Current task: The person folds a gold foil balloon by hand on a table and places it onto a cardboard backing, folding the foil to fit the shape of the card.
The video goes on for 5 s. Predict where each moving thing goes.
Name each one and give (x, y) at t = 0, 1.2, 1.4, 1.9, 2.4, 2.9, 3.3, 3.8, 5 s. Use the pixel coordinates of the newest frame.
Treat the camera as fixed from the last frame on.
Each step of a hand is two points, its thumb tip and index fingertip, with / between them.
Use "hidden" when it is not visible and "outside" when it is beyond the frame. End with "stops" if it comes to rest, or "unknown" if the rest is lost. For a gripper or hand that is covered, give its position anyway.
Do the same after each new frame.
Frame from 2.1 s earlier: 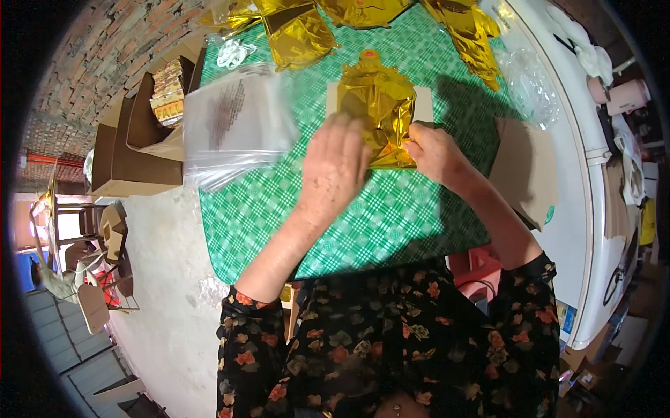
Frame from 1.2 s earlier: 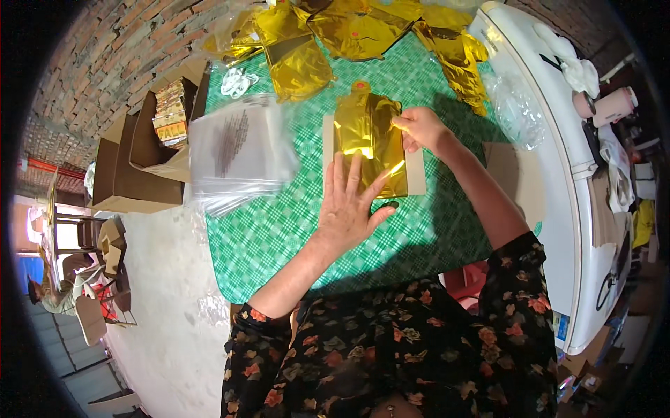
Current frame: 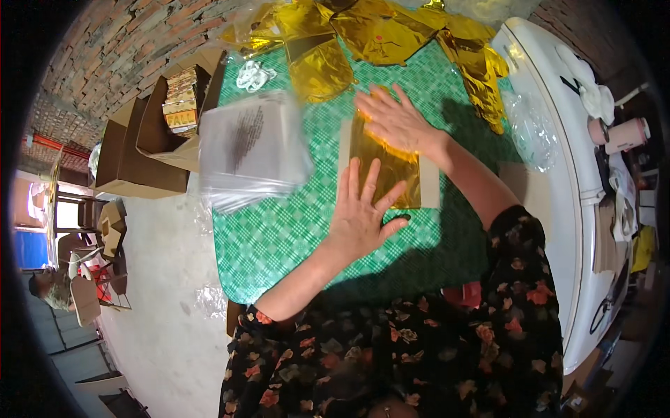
gold foil balloon: (384, 155) (384, 149) (383, 150) (383, 153) (381, 152) (376, 169) (373, 196) stops
right hand: (365, 127)/(356, 100) (379, 264)/(380, 223) (399, 233)/(406, 190) (399, 229)/(407, 189) (409, 231)/(423, 191) (412, 240)/(421, 209) (414, 253)/(418, 244) (413, 252)/(418, 250) (412, 251)/(417, 252)

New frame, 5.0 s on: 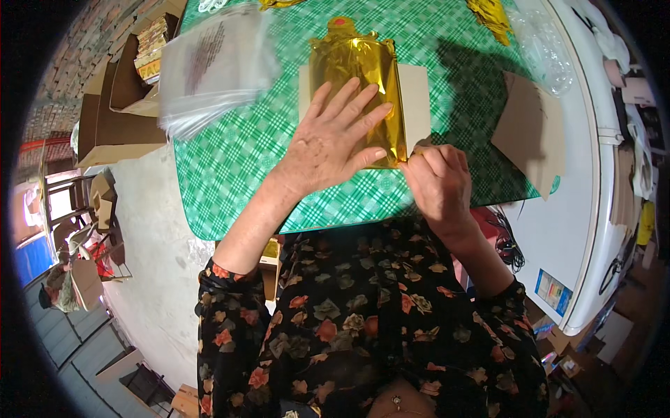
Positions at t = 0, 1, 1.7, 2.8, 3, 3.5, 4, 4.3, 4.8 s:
left hand: (385, 153)/(388, 106) (319, 169)/(306, 165) (316, 183)/(305, 158) (317, 186)/(318, 167) (315, 183)/(315, 166) (369, 180)/(372, 131) (387, 193)/(396, 143) (389, 194)/(398, 143) (387, 194)/(389, 148)
right hand: (407, 167)/(413, 167) (408, 164)/(412, 165) (403, 169)/(412, 163) (400, 170)/(410, 166) (404, 167)/(412, 169) (403, 164)/(412, 170) (407, 163)/(412, 167) (411, 150)/(413, 145) (384, 154)/(383, 101)

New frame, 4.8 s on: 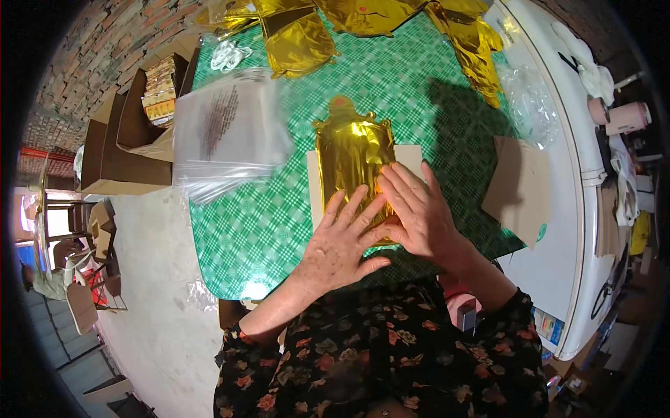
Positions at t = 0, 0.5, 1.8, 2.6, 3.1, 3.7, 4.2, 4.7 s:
gold foil balloon: (357, 178) (358, 179) (362, 173) (352, 194) (369, 218) (370, 218) (371, 221) (364, 223)
cardboard backing card with printed front: (366, 194) (366, 194) (371, 192) (355, 179) (370, 204) stops
left hand: (389, 261)/(390, 219) (390, 261)/(398, 216) (392, 259)/(401, 214) (315, 244)/(284, 189) (336, 192)/(335, 149) (368, 193)/(378, 159) (368, 195)/(379, 160) (376, 162)/(385, 123)
right hand: (386, 226)/(385, 178) (375, 166)/(383, 127) (366, 133)/(376, 127) (392, 174)/(386, 155) (390, 268)/(381, 256) (392, 266)/(382, 256) (388, 227)/(389, 179) (385, 219)/(387, 172)

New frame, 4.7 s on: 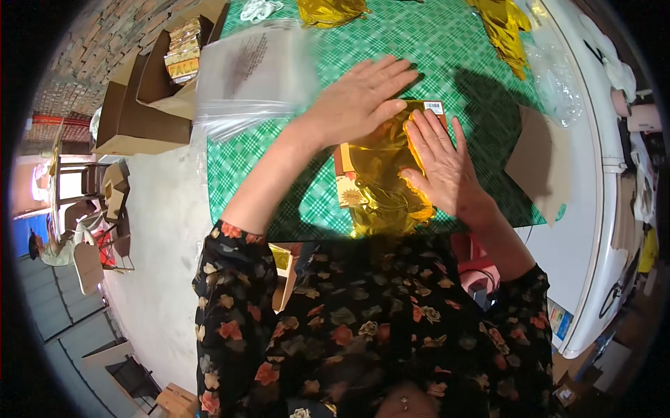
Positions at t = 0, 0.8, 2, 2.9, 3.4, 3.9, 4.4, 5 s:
cardboard backing card with printed front: (392, 154) (392, 154) (387, 158) (496, 219) (447, 84) stops
left hand: (402, 107)/(413, 73) (407, 127)/(418, 95) unknown
right hand: (407, 171)/(412, 123) (412, 228)/(409, 188) (424, 233)/(437, 185) (575, 232)/(572, 228) (521, 100)/(531, 91) (447, 156)/(439, 144) (441, 156)/(434, 142) (438, 153)/(430, 143)

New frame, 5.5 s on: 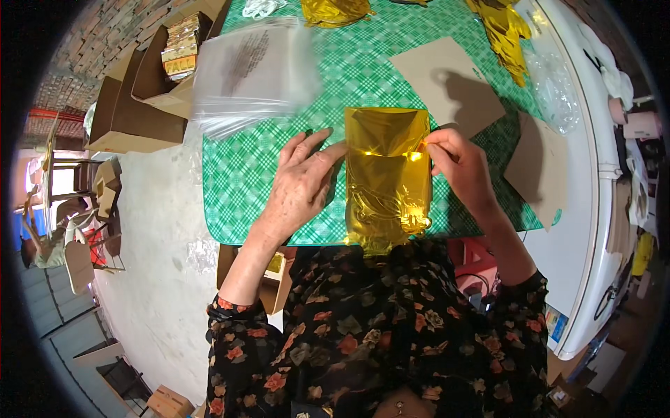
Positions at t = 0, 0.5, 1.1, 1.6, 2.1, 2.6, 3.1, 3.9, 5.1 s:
cardboard backing card with printed front: (448, 89) (448, 89) (448, 89) (448, 89) (448, 89) (448, 89) (443, 87) (429, 81) (398, 70)
left hand: (328, 169)/(346, 145) (329, 166)/(346, 141) (373, 175)/(374, 132) (369, 174)/(373, 133) (368, 174)/(372, 134) (399, 149)/(408, 108) unknown
right hand: (431, 146)/(428, 143) (423, 146)/(424, 148) (422, 146)/(423, 149) (427, 155)/(428, 152) (396, 169)/(408, 119) (394, 165)/(405, 118) (448, 99)/(479, 78) (438, 93)/(473, 74) (392, 50)/(395, 26)

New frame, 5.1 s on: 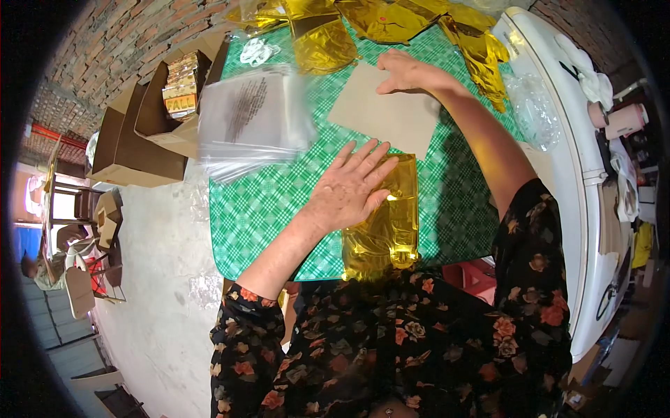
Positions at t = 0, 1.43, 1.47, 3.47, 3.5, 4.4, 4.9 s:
gold foil balloon: hidden (378, 217) (379, 217) (377, 231) stops
cardboard backing card with printed front: (385, 110) (403, 97) (404, 99) (378, 169) stops
right hand: (378, 91)/(380, 67) (399, 44)/(398, 43) (399, 47)/(397, 46) (399, 276)/(393, 241) (398, 277)/(393, 241) (400, 266)/(387, 240) (395, 261)/(385, 245)

